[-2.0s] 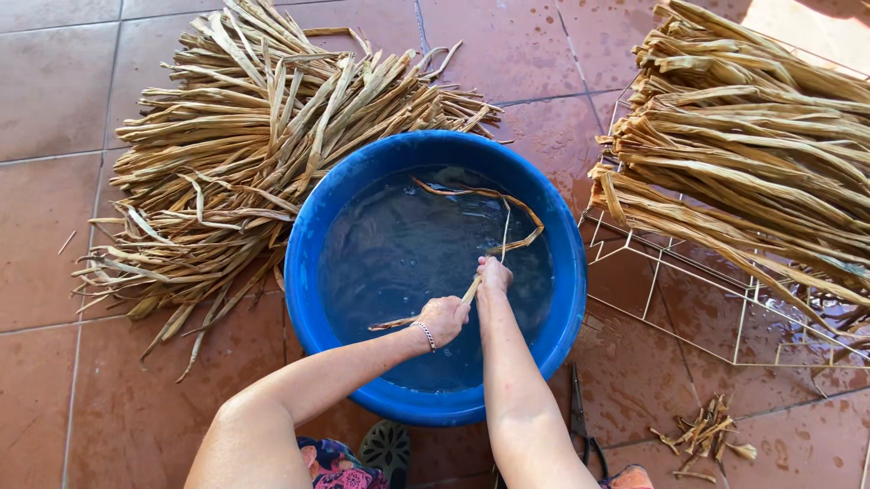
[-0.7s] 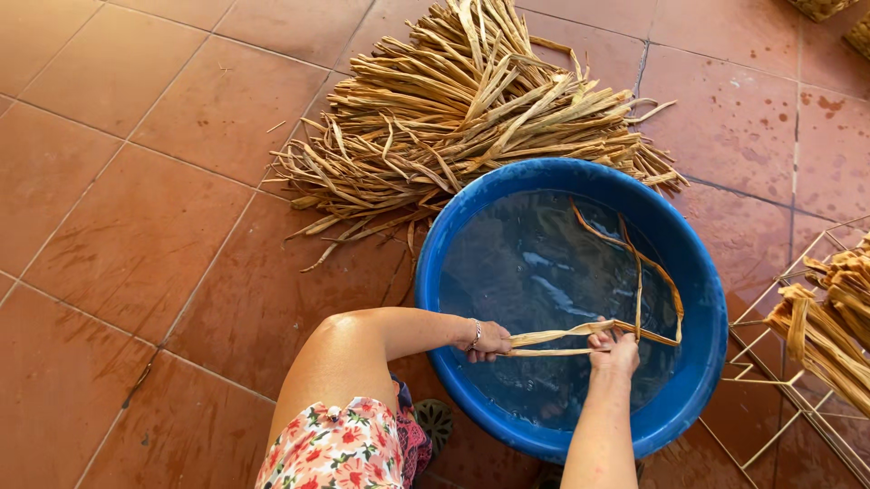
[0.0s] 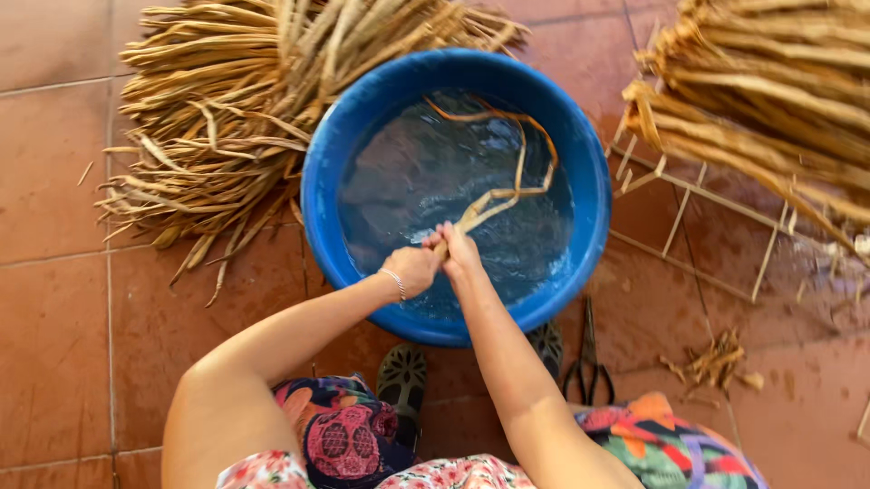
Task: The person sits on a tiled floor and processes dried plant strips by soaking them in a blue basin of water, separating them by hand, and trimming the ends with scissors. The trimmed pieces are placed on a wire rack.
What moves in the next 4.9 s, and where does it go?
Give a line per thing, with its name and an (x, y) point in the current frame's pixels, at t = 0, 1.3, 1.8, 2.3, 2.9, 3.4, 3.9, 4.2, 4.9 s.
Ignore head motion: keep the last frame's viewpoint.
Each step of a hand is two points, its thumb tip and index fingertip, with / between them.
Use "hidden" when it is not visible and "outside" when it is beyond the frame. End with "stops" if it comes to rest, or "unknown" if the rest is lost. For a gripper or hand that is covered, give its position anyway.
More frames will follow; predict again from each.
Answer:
small bunch of long plant strips: (492, 201) (467, 123) (785, 175) hidden hidden hidden hidden hidden hidden
black scissors: (587, 356) (587, 356) (587, 356) (587, 356) (587, 356) (592, 351) (598, 362) (664, 425) outside
large bundle of damp plant strips: (768, 102) (768, 102) (768, 102) (768, 102) (768, 102) (768, 102) (768, 102) (768, 102) (792, 134)
left hand: (438, 259)/(432, 264) (241, 171)/(236, 197) (627, 93)/(644, 62) (441, 177)/(442, 166) (477, 273)/(478, 257) (529, 279)/(532, 263) (536, 266)/(534, 255) (565, 260)/(569, 241) (634, 116)/(591, 93)
right hand: (449, 204)/(439, 212) (715, 40)/(702, 62) outside (771, 337)/(776, 338) (568, 389)/(590, 373) (555, 396)/(578, 382) (567, 414)/(589, 403) (604, 433)/(627, 428) outside

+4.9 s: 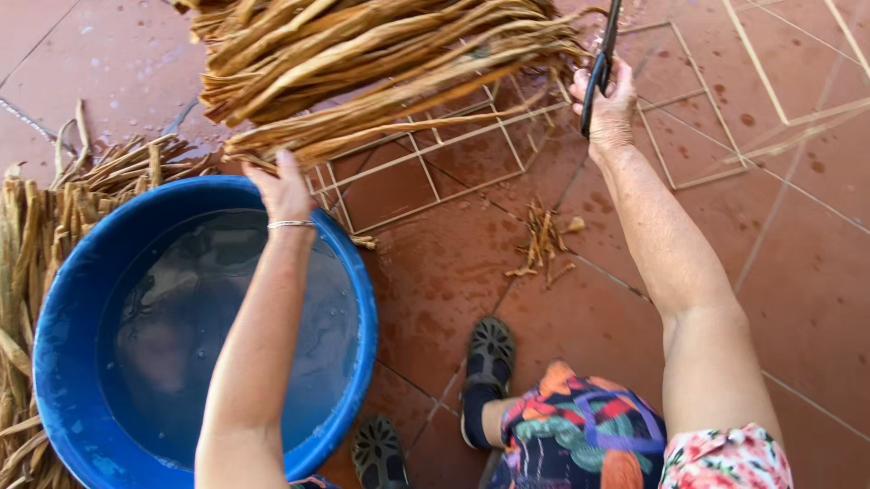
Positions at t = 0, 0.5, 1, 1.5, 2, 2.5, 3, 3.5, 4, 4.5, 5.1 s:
black scissors: (602, 65) (595, 94) (474, 189) (569, 273) (544, 300) (523, 272) (524, 274) (526, 292) (534, 293) (507, 293) (520, 283)
wire rack: (428, 149) (428, 128) (352, 127) (343, 145) stops
large bundle of damp plant strips: (387, 65) (388, 12) (421, 5) (474, 96) stops
single pale plant strip: hidden (339, 148) (339, 148) (339, 148) (339, 148) (339, 148) (339, 148) (333, 146) (339, 157) (354, 151) (362, 145)
left hand: (286, 145)/(247, 153) (296, 118)/(249, 112) (288, 109)/(251, 74) (449, 253)/(449, 240) (451, 206)/(452, 202) (446, 235)/(452, 241) (459, 249)/(456, 258) (439, 199)/(443, 182) (440, 214)/(441, 210) (453, 223)/(455, 221) (454, 179)/(457, 175)
right hand: (577, 66)/(597, 51) (569, 107)/(586, 95) (452, 223)/(468, 187) (581, 276)/(554, 270) (540, 332)/(527, 302) (519, 293)/(506, 270) (514, 298)/(511, 276) (516, 324)/(514, 285) (528, 326)/(525, 289) (491, 324)/(498, 291) (508, 319)/(512, 281)

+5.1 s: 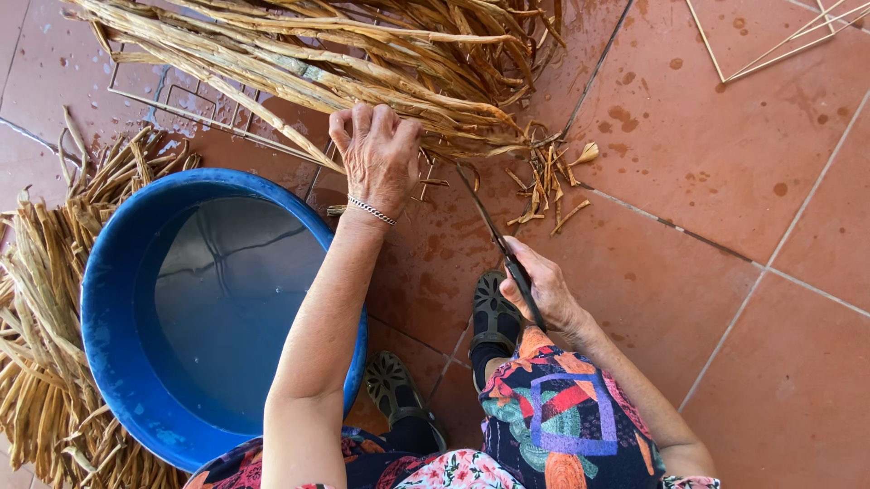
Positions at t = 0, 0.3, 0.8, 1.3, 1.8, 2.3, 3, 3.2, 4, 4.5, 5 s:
black scissors: (503, 247) (491, 236) (496, 245) (492, 245) (488, 238) (475, 226) (503, 232) (508, 248) (496, 252) (483, 253) (487, 248)
left hand: (415, 134)/(417, 130) (427, 153)/(421, 149) (400, 170)/(401, 174) (411, 135)/(421, 116) (412, 114)/(418, 102) (422, 118)/(426, 112) (422, 136)/(430, 131) (447, 161)/(444, 149) (444, 166)/(447, 164) (449, 175)/(451, 173) (442, 176)/(449, 176)
right hand: (498, 284)/(507, 236) (479, 266)/(493, 218) (489, 274)/(496, 239) (484, 277)/(494, 238) (486, 270)/(483, 232) (503, 232)/(456, 232) (501, 249)/(487, 245) (517, 267)/(493, 254) (511, 273)/(482, 254) (492, 269)/(471, 272) (497, 263)/(470, 262)

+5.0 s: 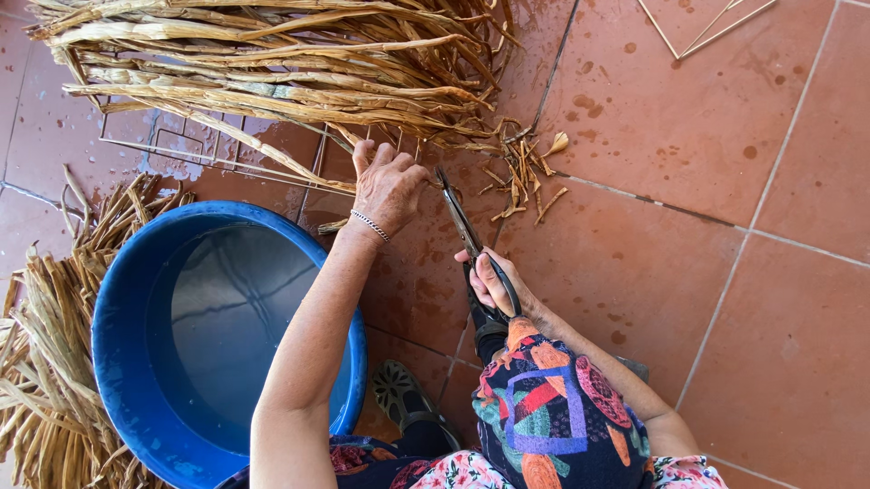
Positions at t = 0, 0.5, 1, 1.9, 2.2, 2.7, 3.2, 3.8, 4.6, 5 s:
black scissors: (472, 244) (511, 241) (518, 245) (537, 238) (538, 235) (483, 203) (484, 211) (480, 183) (502, 223) (509, 226)
left hand: (419, 181)/(425, 181) (431, 172)/(442, 157) (458, 176)/(457, 172) (462, 198)/(463, 184) (411, 146)/(431, 120) (403, 111)/(402, 110) (408, 131)/(403, 130) (427, 112)/(423, 108) (421, 135)/(419, 128) (435, 131)/(432, 129)
right hand: (482, 257)/(458, 261) (512, 253)/(498, 253) (533, 256)/(504, 249) (545, 249)/(516, 251) (525, 251)/(530, 224) (468, 223)/(486, 186) (473, 231)/(471, 219) (476, 202)/(468, 189) (500, 239)/(489, 228) (510, 252)/(498, 228)

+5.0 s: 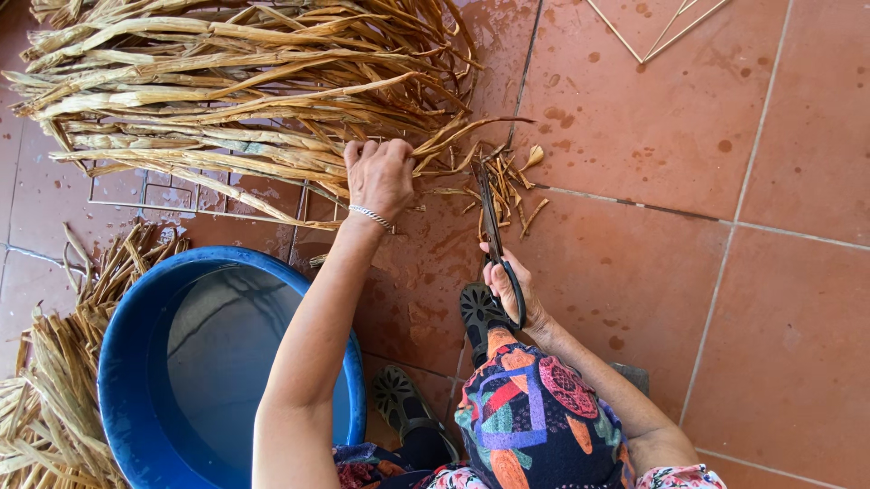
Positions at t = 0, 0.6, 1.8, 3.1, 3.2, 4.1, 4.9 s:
black scissors: (493, 243) (506, 224) (488, 229) (498, 221) (500, 229) (526, 214) (496, 219)
left hand: (410, 159)/(408, 157) (413, 170)/(415, 163) (412, 180)/(414, 179) (426, 181)/(429, 144) (446, 181)/(453, 137) (461, 179)/(462, 173) (449, 252)/(443, 247)
right hand: (496, 269)/(484, 245) (509, 247)/(496, 214) (481, 248)/(478, 234) (483, 237)/(494, 210) (484, 249)/(499, 216) (538, 229)/(509, 214) (487, 211)/(489, 238)

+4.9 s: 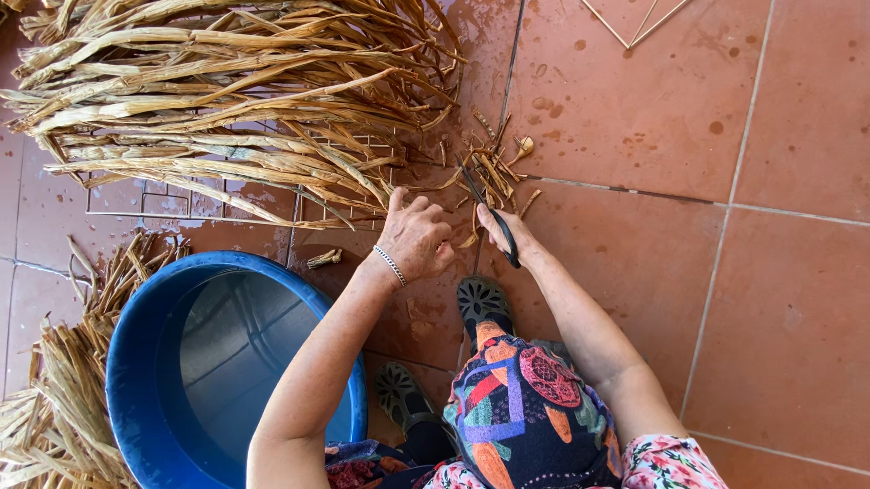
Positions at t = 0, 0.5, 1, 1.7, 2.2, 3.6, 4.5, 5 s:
black scissors: (489, 212) (519, 210) (462, 253) (506, 220) (439, 212) (463, 249) (460, 235) (476, 232)
left hand: (442, 246)/(436, 242) (441, 258)/(443, 243) (392, 154)/(399, 149) (373, 141)/(373, 138) (376, 154)/(375, 153) (377, 167)/(378, 165) (386, 180)/(389, 181) (394, 147)/(387, 142)
right hand: (479, 205)/(484, 231) (515, 209)/(505, 223) (452, 278)/(463, 238) (497, 254)/(494, 233) (434, 229)/(431, 215) (461, 265)/(454, 252) (469, 235)/(449, 247) (482, 239)/(464, 246)

